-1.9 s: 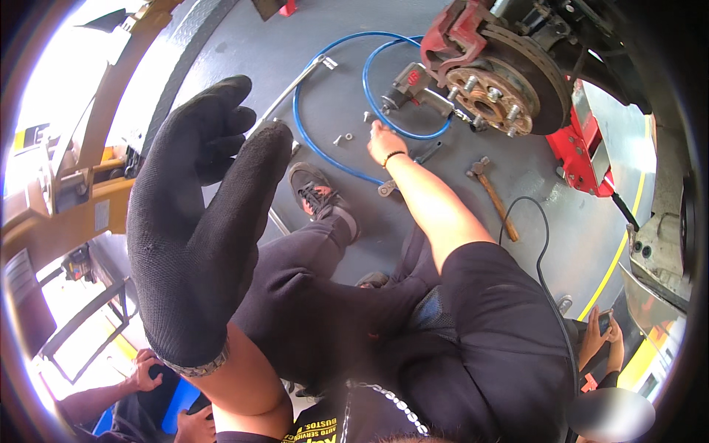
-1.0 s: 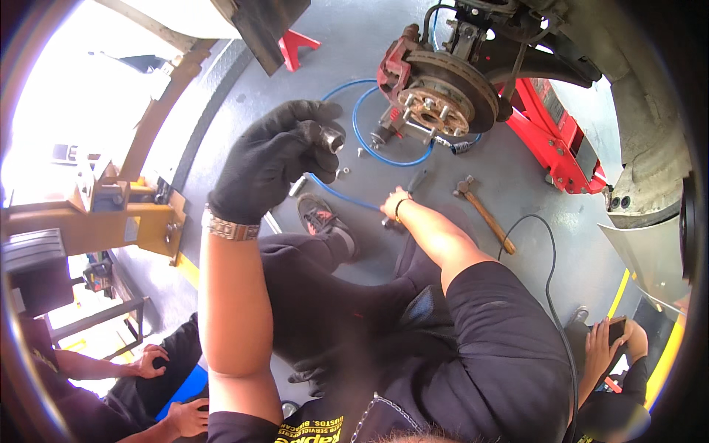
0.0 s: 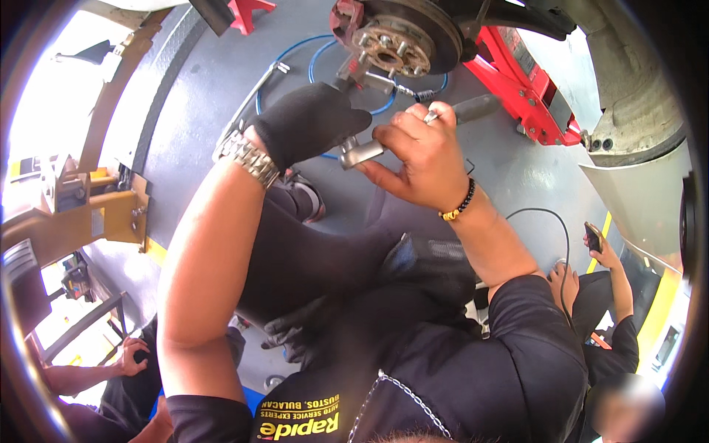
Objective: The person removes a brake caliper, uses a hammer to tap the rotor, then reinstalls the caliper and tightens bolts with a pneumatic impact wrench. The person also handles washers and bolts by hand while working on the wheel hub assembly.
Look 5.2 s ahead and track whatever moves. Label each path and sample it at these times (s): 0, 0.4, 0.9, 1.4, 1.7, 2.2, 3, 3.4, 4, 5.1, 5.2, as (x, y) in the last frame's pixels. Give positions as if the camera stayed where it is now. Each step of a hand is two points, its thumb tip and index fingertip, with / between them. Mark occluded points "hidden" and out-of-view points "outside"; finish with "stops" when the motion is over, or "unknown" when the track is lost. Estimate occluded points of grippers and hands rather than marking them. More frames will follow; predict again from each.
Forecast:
ratchet wrench with dark grip: (421, 128) (402, 114) (442, 112) (459, 121) (446, 116) (419, 172) (418, 171) (406, 131) (425, 140) (419, 134) (435, 148)
short chrome socket: (348, 145) (375, 108) (399, 78) (402, 81) hidden hidden (274, 91) stops
deep chrome socket: (258, 145) (258, 145) (258, 145) (258, 145) (258, 145) (258, 145) (268, 141) (315, 101) hidden (370, 96) (410, 101)
left hand: (338, 126)/(360, 117) (378, 111)/(386, 97) (410, 95)/(413, 85) (411, 81)/(408, 83) (407, 103)/(411, 91) (371, 159)/(367, 159) (268, 150)/(266, 155) (313, 117)/(315, 110) (397, 113)/(397, 106) (388, 115)/(384, 106) (415, 115)/(405, 109)
right hand: (365, 162)/(383, 140) (386, 126)/(390, 121) (399, 102)/(409, 94) (410, 104)/(419, 102) (405, 102)/(418, 102) (394, 185)/(403, 178) (392, 179)/(400, 173) (398, 142)/(395, 133) (426, 125)/(416, 133) (376, 144)/(389, 124) (396, 143)/(410, 131)

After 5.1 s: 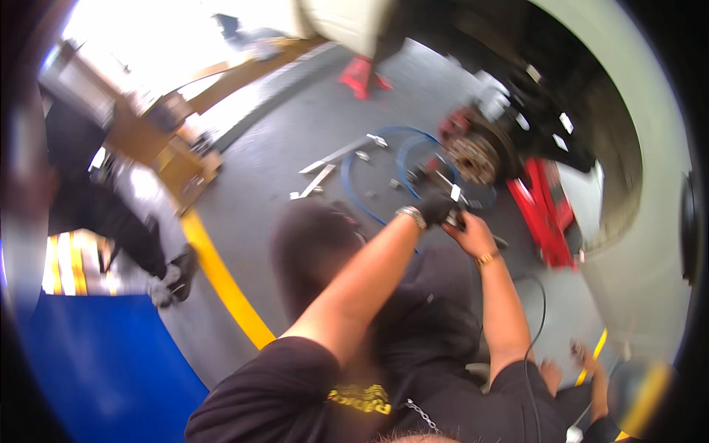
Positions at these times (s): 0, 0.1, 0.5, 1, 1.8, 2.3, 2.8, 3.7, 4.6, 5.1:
ratchet wrench with dark grip: (476, 230) (481, 246) (485, 240) (491, 241) hidden hidden hidden (464, 209) (476, 209) (470, 216)
deep chrome socket: (455, 194) (478, 207) (475, 204) (484, 192) hidden hidden hidden (477, 195) hidden hidden
left hand: (457, 214)/(456, 207) (475, 221)/(469, 215) (466, 207)/(471, 205) (475, 198)/(474, 193) (483, 211)/(478, 204) (481, 207)/(480, 203) (483, 204)/(478, 201) (284, 47)/(292, 50) (64, 230)/(66, 222) (70, 229)/(71, 225)
right hand: (446, 227)/(457, 219) (457, 234)/(467, 231) (456, 215)/(466, 221) (459, 209)/(469, 211) (460, 214)/(469, 201) (465, 217)/(475, 207) (463, 215)/(470, 206) (465, 188)/(454, 197) (489, 183)/(479, 188) (475, 182)/(467, 182)

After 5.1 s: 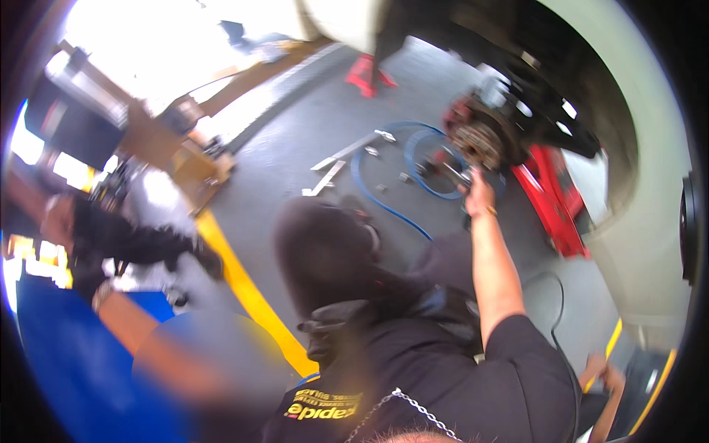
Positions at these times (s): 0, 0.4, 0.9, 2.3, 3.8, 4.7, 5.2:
ratchet wrench with dark grip: (470, 199) (463, 199) (456, 200) (429, 226) hidden hidden hidden
deep chrome socket: hidden (466, 176) (464, 178) (423, 164) (459, 163) (459, 153) (463, 155)
left hand: (72, 241)/(72, 238) (125, 246)/(125, 241) (417, 137)/(426, 140) (426, 159)/(432, 158) (464, 161)/(466, 162) (468, 156)/(462, 156) (475, 154)/(464, 159)
right hand: (471, 165)/(464, 166) (473, 171)/(465, 178) (449, 184)/(452, 192) (404, 218)/(406, 209) (466, 163)/(453, 159) (463, 156)/(457, 150) (463, 157)/(458, 148)

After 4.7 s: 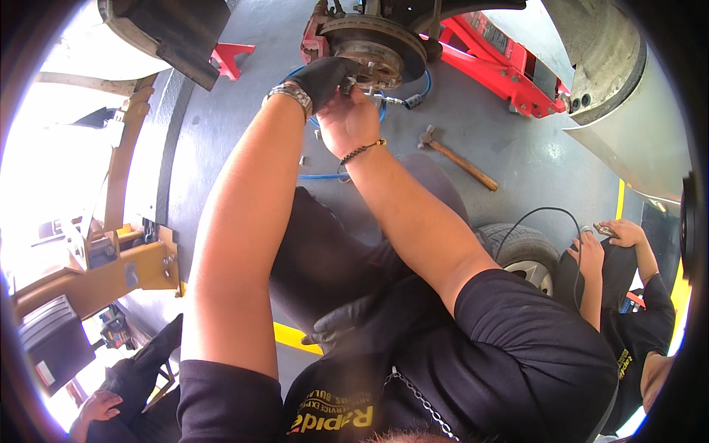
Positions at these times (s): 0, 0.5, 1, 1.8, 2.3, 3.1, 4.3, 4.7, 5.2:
deep chrome socket: (349, 85) (355, 84) (353, 86) (359, 77) (363, 74) (331, 163) (297, 127) (381, 92) (390, 130)
small threaded wheel stud: (302, 161) (302, 161) (302, 161) (302, 161) (302, 161) (300, 155) (262, 141) hidden hidden
left hand: (360, 83)/(355, 85) (369, 75)/(360, 85) (363, 79)/(362, 76) (293, 85)/(302, 80) (257, 101)/(262, 95) (298, 160)/(305, 156) (265, 161)/(264, 127) (357, 114)/(372, 93) (382, 122)/(387, 109)
right hand: (356, 84)/(344, 85) (356, 87)/(343, 84) (360, 86)/(338, 90) (367, 80)/(347, 84) (375, 79)/(357, 82) (325, 170)/(320, 161) (278, 146)/(282, 121) (355, 105)/(373, 72) (383, 137)/(392, 123)

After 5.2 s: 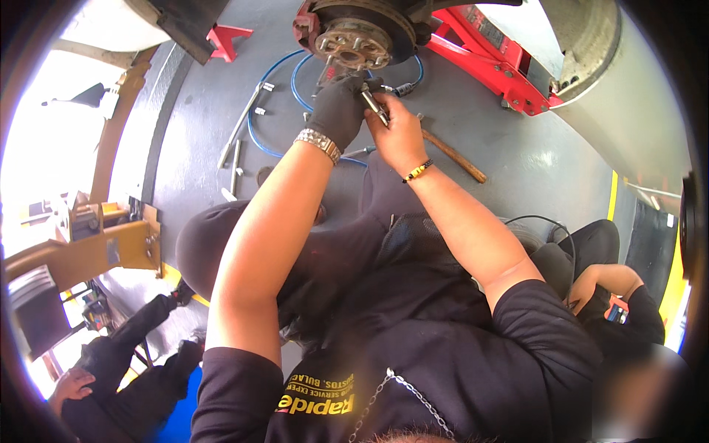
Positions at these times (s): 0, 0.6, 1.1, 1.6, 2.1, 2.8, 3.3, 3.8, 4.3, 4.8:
deep chrome socket: (374, 105) (381, 82) (372, 53) (372, 54) (360, 64) (373, 59) (375, 59) (380, 62) (385, 70) (378, 81)
left hand: (367, 97)/(373, 84) (370, 84)/(383, 66) (355, 71)/(361, 73) (368, 82)/(373, 82) (368, 70)/(365, 63) (378, 74)/(363, 63) (377, 85)/(367, 69) (364, 63)/(364, 57) (360, 71)/(362, 61) (358, 86)/(360, 78)
right hand: (367, 111)/(377, 98) (371, 81)/(381, 78) (370, 53)/(371, 56) (370, 48)/(364, 58) (363, 60)/(353, 64) (371, 59)/(360, 62) (366, 69)/(362, 71) (372, 71)/(368, 69) (378, 76)/(377, 69) (381, 88)/(378, 76)

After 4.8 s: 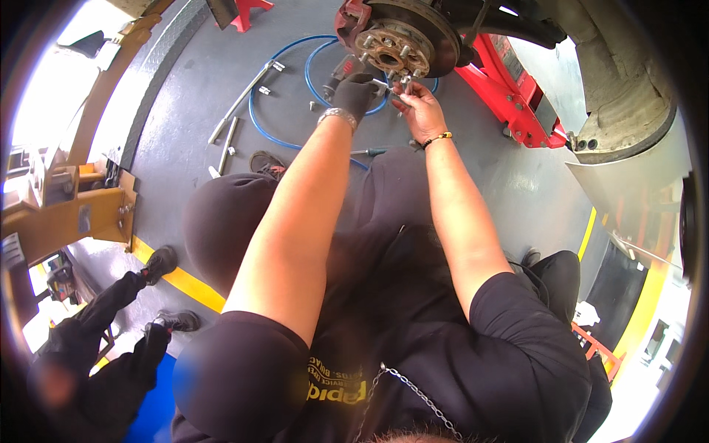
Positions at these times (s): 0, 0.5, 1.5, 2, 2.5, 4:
deep chrome socket: (400, 90) (377, 112) hidden hidden (358, 127) (319, 146)
left hand: (377, 89)/(379, 81) (386, 118)/(386, 108) (350, 177)/(349, 182) (367, 147)/(366, 148) (361, 134)/(368, 118) (323, 159)/(312, 115)
right hand: (401, 97)/(400, 84) (374, 132)/(381, 120) (426, 110)/(430, 105) (423, 109)/(425, 105) (413, 109)/(411, 106) (345, 133)/(336, 115)

